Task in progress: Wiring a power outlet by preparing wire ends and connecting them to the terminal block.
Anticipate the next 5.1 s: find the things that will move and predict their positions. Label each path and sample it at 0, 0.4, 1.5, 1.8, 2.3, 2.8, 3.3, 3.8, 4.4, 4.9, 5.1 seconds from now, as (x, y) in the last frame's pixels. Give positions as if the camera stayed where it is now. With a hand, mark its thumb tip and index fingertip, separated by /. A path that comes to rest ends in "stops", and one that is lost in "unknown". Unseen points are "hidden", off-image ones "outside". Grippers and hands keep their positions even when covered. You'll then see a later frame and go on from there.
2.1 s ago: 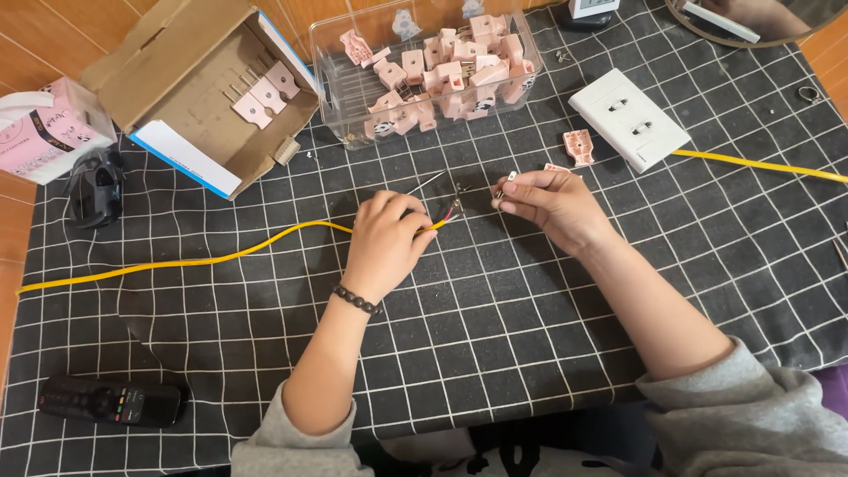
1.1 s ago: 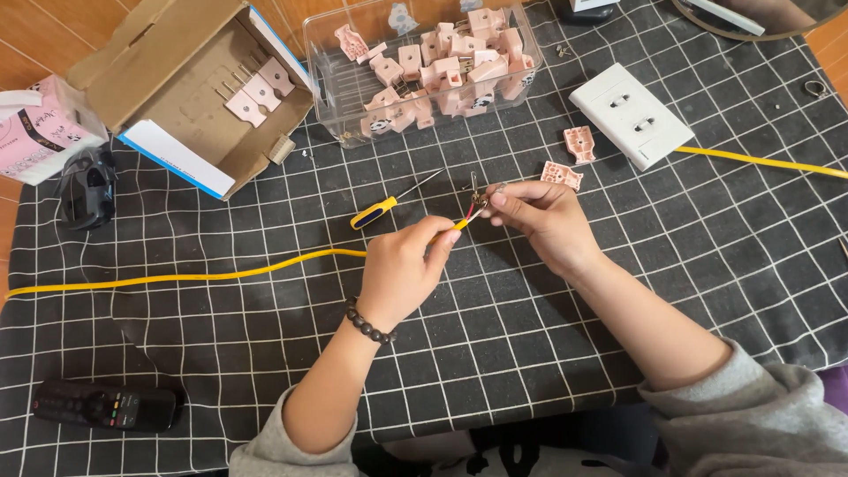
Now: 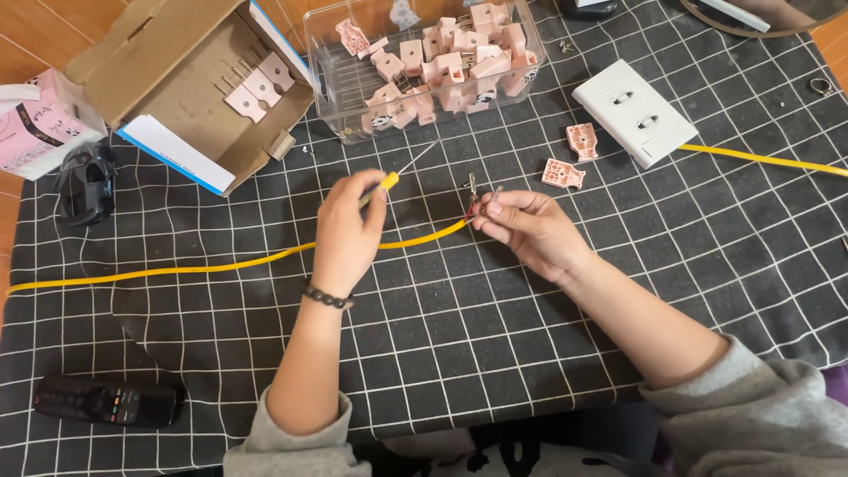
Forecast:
yellow cable with stripped end: (252, 262) (246, 260) (248, 264) (249, 265) (251, 265) (251, 259) (245, 265) (246, 281) (254, 286) stops
yellow and blue screwdriver: (390, 180) (395, 214) (403, 220) (404, 225) (402, 203) (377, 203) stops
pink plug housing base half: (563, 174) (563, 174) (563, 174) (563, 174) (563, 174) (558, 175) (555, 176) (504, 204) (499, 192) (494, 194) (492, 194)
small metal plug prong: (489, 197) (489, 195) (491, 195) (489, 196) (490, 194) (482, 200) (481, 186) (495, 181) (506, 185) (501, 187) (499, 188)
left hand: (379, 189)/(382, 173) (396, 205)/(399, 205) (402, 225)/(414, 214) (394, 220)/(405, 206) (396, 206)/(406, 195) (438, 234)/(443, 225) (440, 231)/(442, 221) (456, 239)/(466, 212) (465, 246)/(489, 220) stops
right hand: (492, 205)/(485, 195) (494, 203)/(488, 192) (493, 205)/(491, 197) (493, 206)/(488, 197) (492, 205)/(488, 195) (497, 194)/(500, 182) (562, 172)/(557, 160) (506, 190)/(514, 170) (491, 201)/(482, 185) (484, 216)/(479, 184) (483, 215)/(476, 184)

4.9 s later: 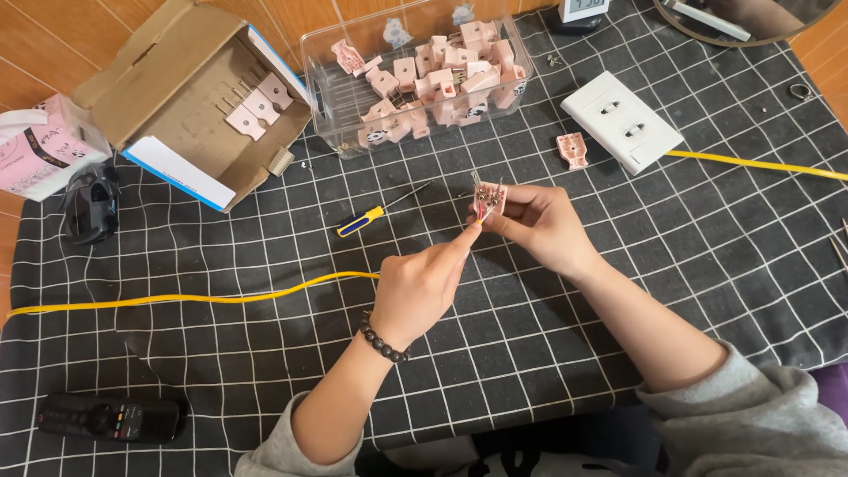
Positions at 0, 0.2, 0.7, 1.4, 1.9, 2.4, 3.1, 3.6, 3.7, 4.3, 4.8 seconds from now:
yellow cable with stripped end: (257, 298) (258, 299) (260, 305) (271, 314) (271, 310) (247, 344) (257, 355) (241, 342) (222, 342) (255, 332) (250, 325)
pink plug housing base half: (489, 201) (486, 202) (492, 211) (495, 210) (498, 214) (470, 246) (462, 260) hidden hidden hidden (481, 221)
pink plug housing cover half: (572, 150) (572, 150) (572, 150) (572, 150) (572, 150) (572, 150) (572, 150) (572, 150) (580, 145) (540, 201) (471, 225)
small metal plug prong: (496, 195) (493, 195) (503, 192) (512, 190) (512, 195) (473, 219) (460, 233) hidden hidden hidden hidden
left hand: (459, 251)/(482, 225) (457, 252)/(482, 227) (466, 257)/(487, 228) (475, 252)/(475, 245) (481, 252)/(465, 248) (448, 232)/(455, 209) (445, 241)/(455, 230) (542, 185)/(547, 166) (569, 174)/(579, 146) (543, 225)/(553, 196) (481, 250)/(483, 218)
right hand: (480, 223)/(475, 193) (479, 222)/(472, 192) (490, 203)/(477, 196) (496, 200)/(477, 195) (500, 205)/(480, 206) (469, 231)/(452, 252) (457, 255)/(446, 271) (469, 243)/(461, 246) (473, 239)/(465, 244) (474, 222)/(469, 234) (466, 219)/(457, 229)

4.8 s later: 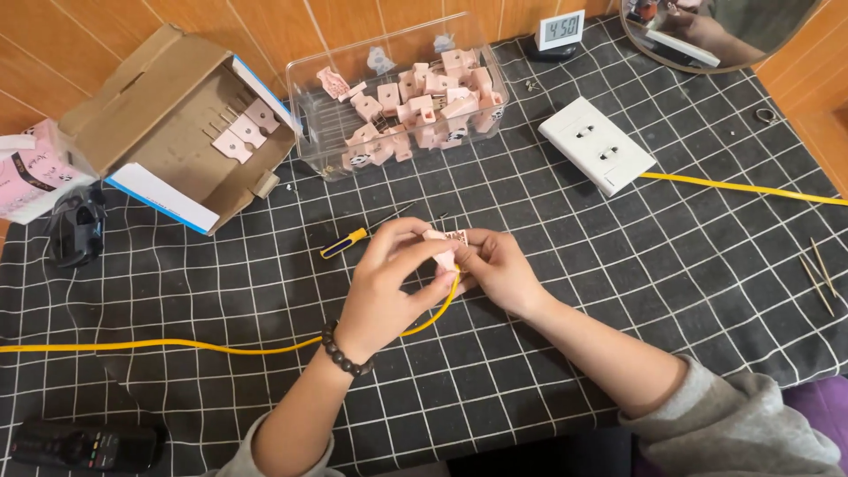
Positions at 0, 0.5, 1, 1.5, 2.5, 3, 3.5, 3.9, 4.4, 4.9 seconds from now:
yellow cable with stripped end: (223, 348) (230, 344) (229, 342) (227, 337) (221, 303) (219, 297) (200, 276) (195, 271) (203, 280) (206, 282)
pink plug housing base half: (457, 242) (462, 243) (454, 246) (459, 243) (471, 228) (449, 256) (392, 229) (385, 231) (403, 254) (409, 261)
pink plug housing cover half: (440, 249) (450, 241) (447, 244) (457, 240) (469, 226) (447, 254) (391, 228) (383, 229) (400, 255) (407, 261)
white power socket with yellow cord: (598, 146) (598, 146) (598, 146) (598, 146) (598, 146) (598, 146) (598, 146) (543, 166) (434, 269) (433, 267)
left hand: (453, 272)/(453, 241) (451, 269)/(456, 233) (446, 269)/(454, 238) (456, 269)/(454, 233) (500, 324)/(482, 328) (444, 265)/(436, 281) (375, 221)/(397, 229) (375, 222)/(382, 235) (415, 247)/(401, 269) (423, 254)/(410, 269)
right hand: (442, 241)/(434, 249) (446, 243)/(435, 243) (456, 251)/(430, 234) (439, 253)/(435, 242) (461, 224)/(456, 215) (443, 256)/(442, 257) (565, 164)/(634, 115) (530, 203)/(568, 155) (441, 307)/(446, 241) (468, 242)/(467, 215)

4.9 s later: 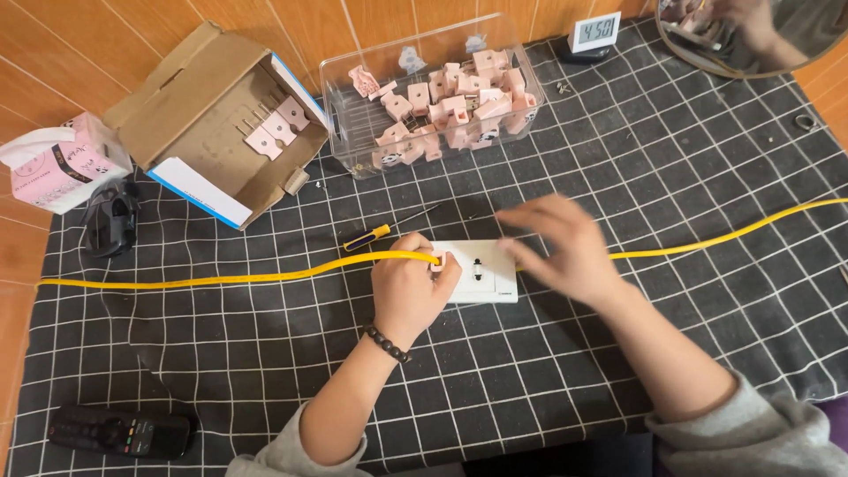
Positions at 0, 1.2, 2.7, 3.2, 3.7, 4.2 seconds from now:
right hand: (500, 245)/(500, 219) (496, 249)/(495, 246) (497, 251)/(493, 243) (503, 243)/(500, 203) (501, 247)/(499, 207) (495, 253)/(489, 221)

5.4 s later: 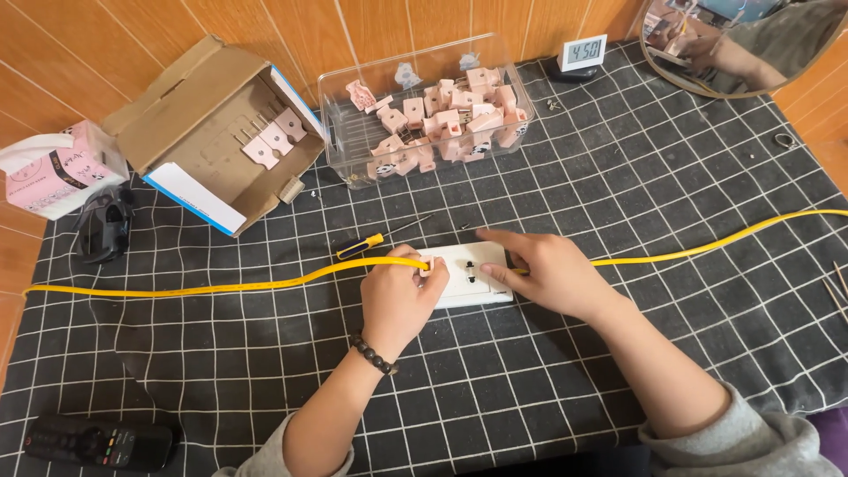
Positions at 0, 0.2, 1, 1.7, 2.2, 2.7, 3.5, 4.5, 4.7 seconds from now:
right hand: (487, 269)/(482, 236) (493, 260)/(498, 199) (489, 263)/(486, 241) (491, 255)/(504, 190) (488, 259)/(491, 209) (488, 258)/(483, 237) (491, 269)/(484, 248) (490, 317)/(486, 243) (494, 315)/(486, 243)

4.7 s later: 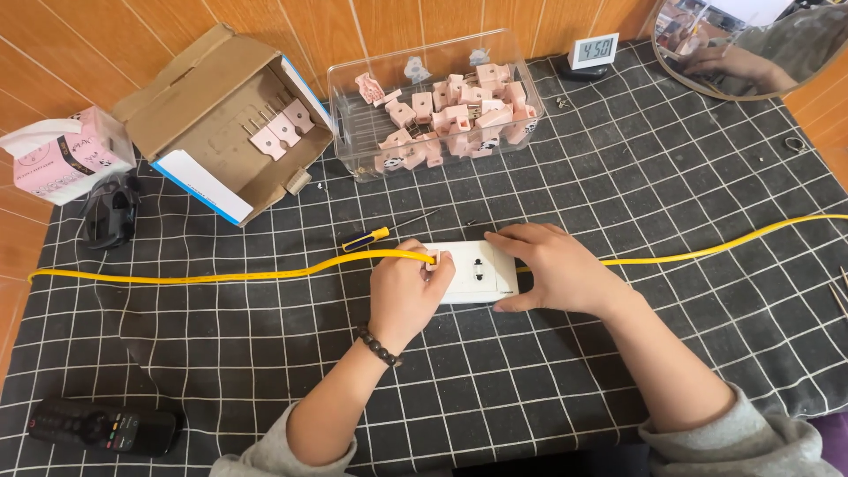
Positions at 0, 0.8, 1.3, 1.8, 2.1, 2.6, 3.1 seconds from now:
pink plug housing base half: (432, 261) (451, 280) stops
pink plug housing cover half: (432, 261) (453, 280) stops
white power socket with yellow cord: (462, 272) (438, 288) stops
left hand: (445, 255)/(437, 275) (464, 274)/(449, 290) (468, 272)/(450, 288) (469, 278)/(449, 296) (465, 271)/(445, 292) (466, 276)/(447, 289) (469, 278)/(447, 288)
right hand: (498, 313)/(493, 241) (471, 330)/(468, 258) (470, 332)/(467, 258) (469, 332)/(466, 260) (479, 300)/(489, 215) (475, 304)/(477, 225) (503, 256)/(484, 248)

